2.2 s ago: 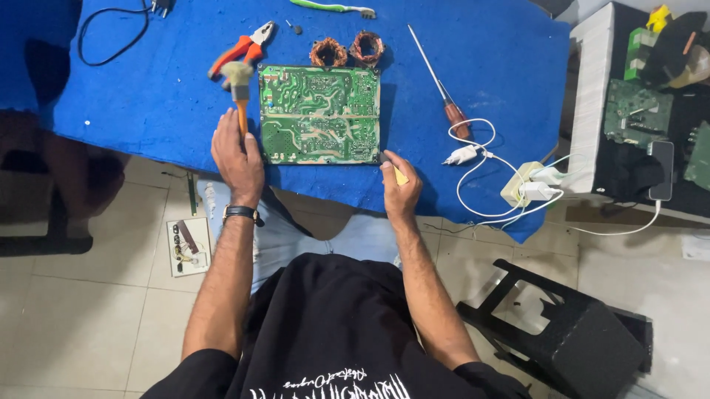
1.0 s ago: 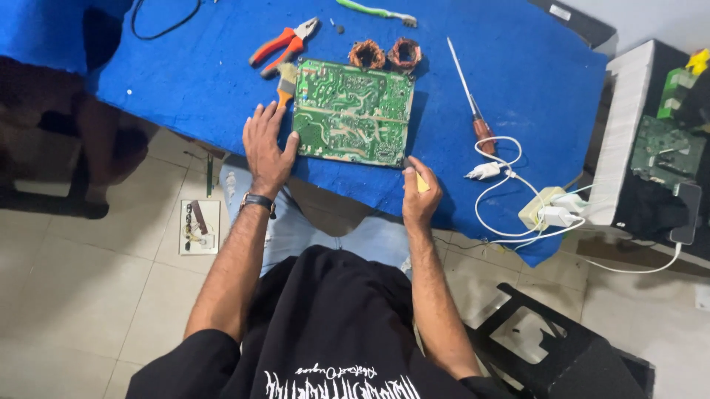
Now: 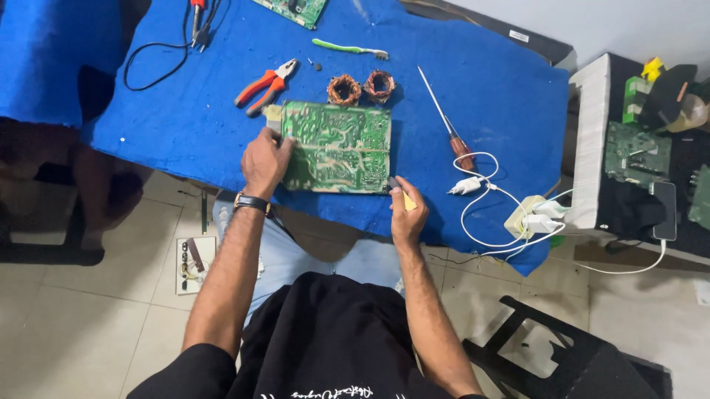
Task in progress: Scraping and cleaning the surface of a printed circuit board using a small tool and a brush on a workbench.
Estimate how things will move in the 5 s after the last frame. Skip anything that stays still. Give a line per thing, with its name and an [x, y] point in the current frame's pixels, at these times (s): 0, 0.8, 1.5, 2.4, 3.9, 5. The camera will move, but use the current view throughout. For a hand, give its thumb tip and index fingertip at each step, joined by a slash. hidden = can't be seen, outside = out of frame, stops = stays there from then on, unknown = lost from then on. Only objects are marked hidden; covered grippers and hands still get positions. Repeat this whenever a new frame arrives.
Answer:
green printed circuit board: [336, 147] [343, 172] [339, 116] stops
yellow utility knife: [405, 197] [429, 194] [431, 195] [391, 176] [396, 191] [393, 193]
left hand: [292, 140]/[279, 140] [311, 178]/[305, 173] [332, 171]/[335, 172] [321, 161]/[308, 171] [323, 159]/[313, 169] [323, 161]/[314, 169]
right hand: [395, 189]/[397, 179] [426, 185]/[428, 174] [428, 186]/[429, 176] [383, 173]/[383, 160] [390, 183]/[386, 176] [387, 186]/[383, 178]

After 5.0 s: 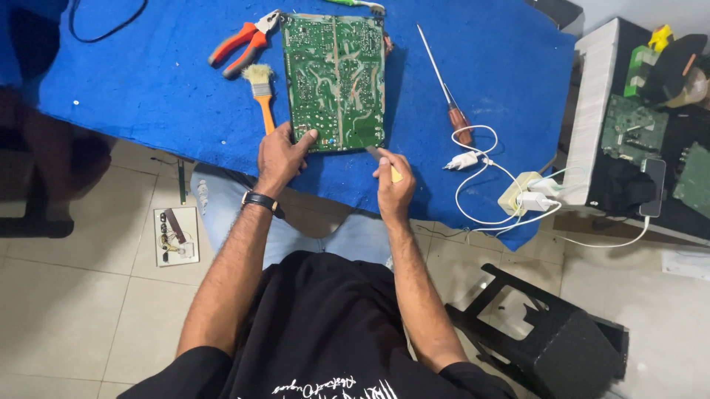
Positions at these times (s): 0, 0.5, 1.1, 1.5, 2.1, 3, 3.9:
yellow utility knife: [389, 167] [389, 169] [392, 166] [389, 166] [382, 150] [389, 146] [383, 147]
right hand: [384, 160]/[379, 151] [384, 159]/[378, 151] [384, 158]/[381, 150] [382, 159]/[377, 150] [375, 141]/[370, 134] [383, 138]/[379, 129] [368, 141]/[372, 137]

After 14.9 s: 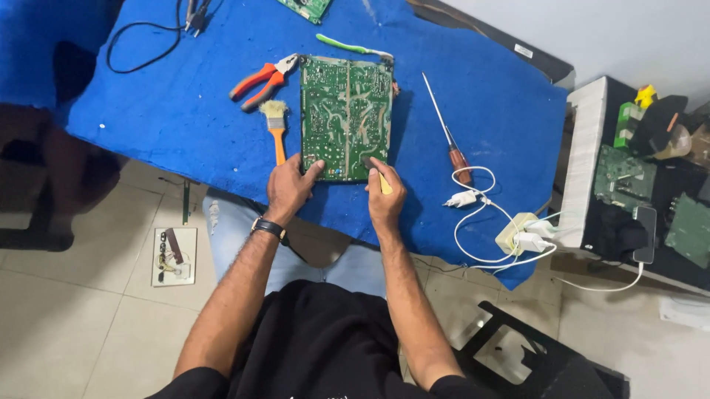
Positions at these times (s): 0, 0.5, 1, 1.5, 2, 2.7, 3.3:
left hand: [324, 163]/[311, 175] [323, 161]/[311, 175] [324, 163]/[312, 175] [324, 161]/[311, 174] [323, 162]/[311, 175] [323, 162]/[310, 175] [308, 157]/[298, 175]
right hand: [374, 171]/[370, 158] [373, 173]/[370, 160] [372, 172]/[369, 161] [372, 174]/[369, 161] [372, 175]/[370, 162] [390, 171]/[381, 163] [383, 173]/[378, 167]

